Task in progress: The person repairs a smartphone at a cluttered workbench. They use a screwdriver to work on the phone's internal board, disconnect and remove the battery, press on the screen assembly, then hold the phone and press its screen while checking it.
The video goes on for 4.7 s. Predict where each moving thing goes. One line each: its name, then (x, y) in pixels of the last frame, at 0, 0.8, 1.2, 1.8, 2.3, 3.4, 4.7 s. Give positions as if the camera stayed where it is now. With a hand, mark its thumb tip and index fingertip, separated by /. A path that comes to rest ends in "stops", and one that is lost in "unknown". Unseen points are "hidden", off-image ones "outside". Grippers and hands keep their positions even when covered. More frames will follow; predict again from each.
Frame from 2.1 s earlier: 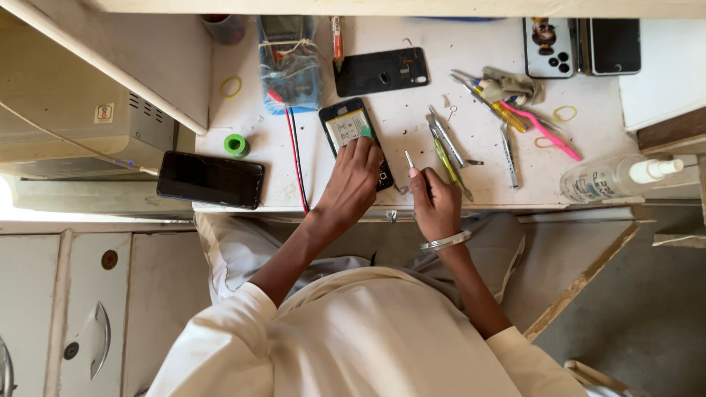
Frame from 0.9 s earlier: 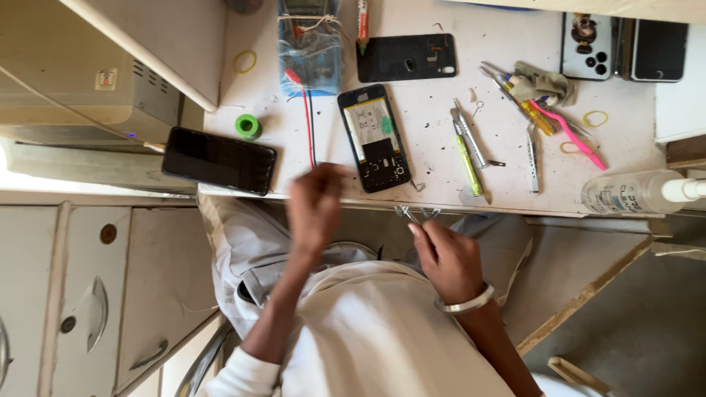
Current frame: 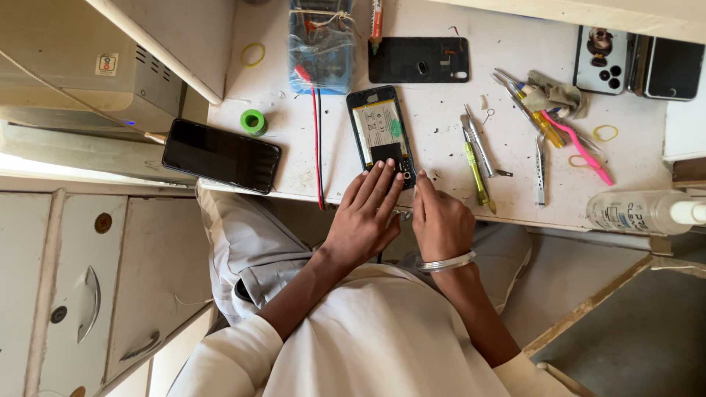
silver metal tweezers: (420, 176) hidden hidden hidden (418, 151) (425, 137) (435, 174)
right hand: (418, 191)/(420, 174) (415, 176)/(419, 173) (416, 177)/(421, 176) (417, 164)/(421, 168) (418, 149)/(422, 149) (420, 138)/(427, 138) (434, 178)/(438, 182)

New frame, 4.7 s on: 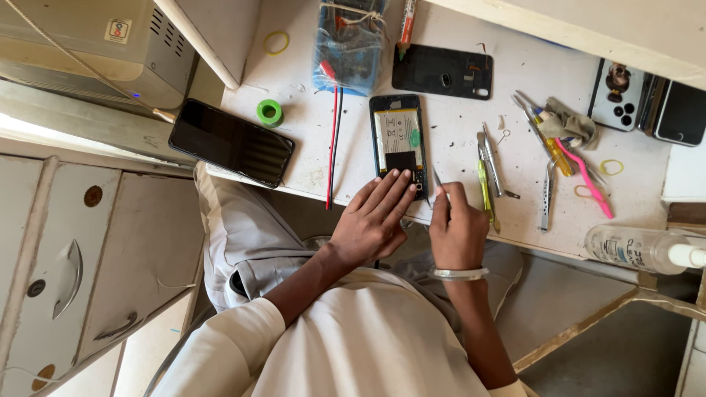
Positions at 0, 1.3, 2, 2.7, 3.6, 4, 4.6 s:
silver metal tweezers: (439, 185) (427, 222) (445, 198) (421, 171) (416, 153) (422, 151) (427, 134)
left hand: (399, 225)/(412, 184) (389, 224)/(402, 179) (356, 204)/(354, 192) (401, 168)/(385, 126) (399, 166)/(386, 126) (403, 166)/(391, 127) (406, 167)/(395, 127)
right hand: (438, 189)/(442, 194) (424, 229)/(427, 231) (442, 206)/(446, 186) (421, 183)/(426, 176) (415, 173)/(421, 165) (421, 161)/(428, 160) (426, 138)/(433, 146)

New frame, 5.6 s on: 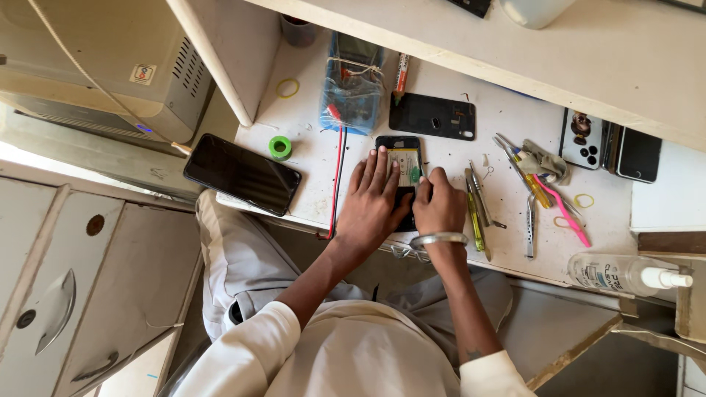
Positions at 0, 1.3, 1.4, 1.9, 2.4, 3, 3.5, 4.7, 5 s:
silver metal tweezers: (422, 171) (423, 150) (423, 147) (421, 145) (433, 165) (438, 144) (421, 136) (436, 144) (426, 149)
left hand: (406, 196)/(392, 161) (413, 186)/(400, 151) (413, 183)/(400, 147) (410, 182)/(397, 147) (406, 194)/(394, 161) (404, 199)/(391, 166) stops
right hand: (422, 176)/(429, 185) (420, 144)/(426, 159) (419, 142)/(423, 153) (413, 132)/(411, 151) (434, 154)/(429, 173) (417, 152)/(428, 160) (414, 150)/(426, 153) (421, 150)/(428, 143) (409, 151)/(425, 149)

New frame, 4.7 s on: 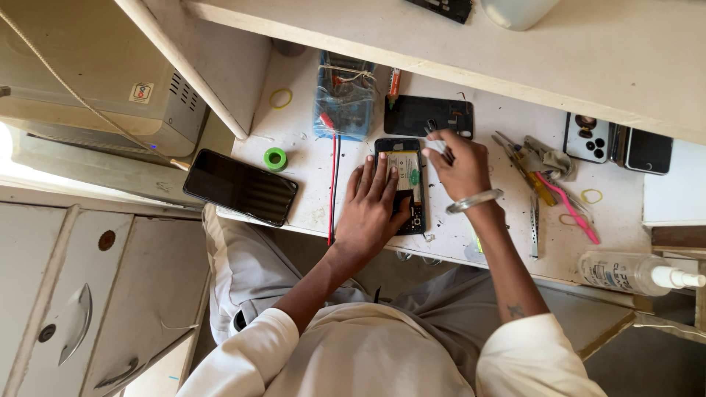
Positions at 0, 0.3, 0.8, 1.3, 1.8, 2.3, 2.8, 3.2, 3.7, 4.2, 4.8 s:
silver metal tweezers: (438, 142) (428, 148) (405, 144) (478, 123) (430, 146) (409, 141) (490, 132) (449, 232) (422, 237) (429, 231) (453, 226)
left hand: (404, 200)/(391, 169) (402, 201)/(389, 168) (399, 200)/(387, 168) (400, 200)/(388, 168) (398, 201)/(387, 169) (401, 202)/(390, 169) (403, 204)/(390, 172) (405, 212)/(386, 171) (391, 199)/(387, 166) stops
right hand: (423, 149)/(429, 141) (410, 150)/(426, 148) (403, 151)/(417, 141) (462, 123)/(466, 144) (412, 147)/(425, 150) (411, 146)/(421, 140) (462, 135)/(464, 138) (441, 242)/(448, 219) (421, 250)/(423, 237) (423, 241)/(423, 234) (442, 225)/(447, 227)

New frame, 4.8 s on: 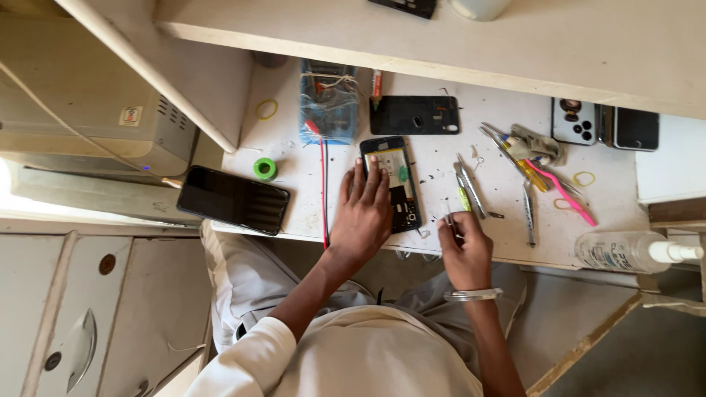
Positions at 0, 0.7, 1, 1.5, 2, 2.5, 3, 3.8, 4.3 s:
opened black smartphone with exposed battery: (390, 184) (391, 185) (393, 185) (394, 186) (390, 184) (389, 183) (391, 183) (410, 188) (446, 256)
silver metal tweezers: (451, 222) (411, 203) (414, 199) (480, 195) (467, 206) (453, 205) (452, 206) stops
left hand: (386, 202)/(381, 170) (391, 203)/(383, 170) (392, 204)/(385, 171) (391, 204)/(383, 171) (386, 198)/(379, 175) (386, 198)/(377, 173) (387, 198)/(376, 172) (380, 160)/(358, 141) (398, 220)/(406, 200)
right hand: (440, 221)/(445, 223) (419, 219)/(426, 210) (424, 214)/(432, 211) (475, 203)/(478, 208) (459, 222)/(467, 201) (447, 228)/(449, 203) (434, 232)/(446, 205) (392, 229)/(440, 187) (418, 315)/(499, 271)

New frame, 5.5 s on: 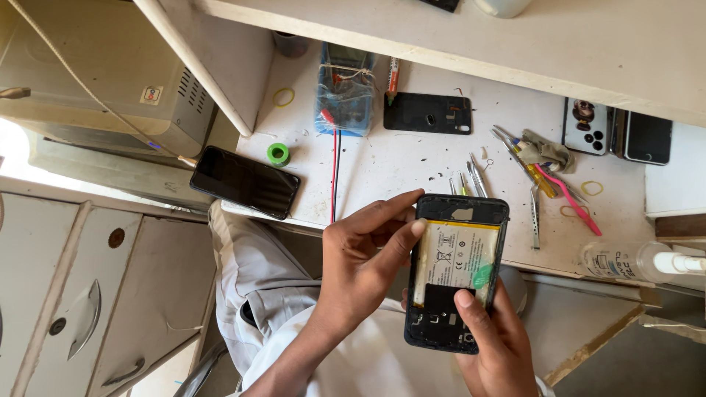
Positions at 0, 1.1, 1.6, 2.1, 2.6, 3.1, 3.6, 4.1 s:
opened black smartphone with exposed battery: (456, 272) (461, 282) (465, 283) (466, 285) (456, 284) (454, 298) stops
left hand: (419, 227)/(422, 192) (439, 264)/(444, 246) (440, 264)/(441, 248) (434, 260)/(435, 234) (408, 254)/(425, 253) (421, 275)/(430, 266) (419, 276)/(410, 275) (408, 290)/(426, 267)
right hand: (464, 296)/(452, 257) (437, 318)/(476, 254) (428, 323)/(478, 259) (426, 325)/(473, 269) (420, 322)/(457, 287) (428, 337)/(448, 306) (435, 337)/(446, 308) (436, 339)/(453, 296)

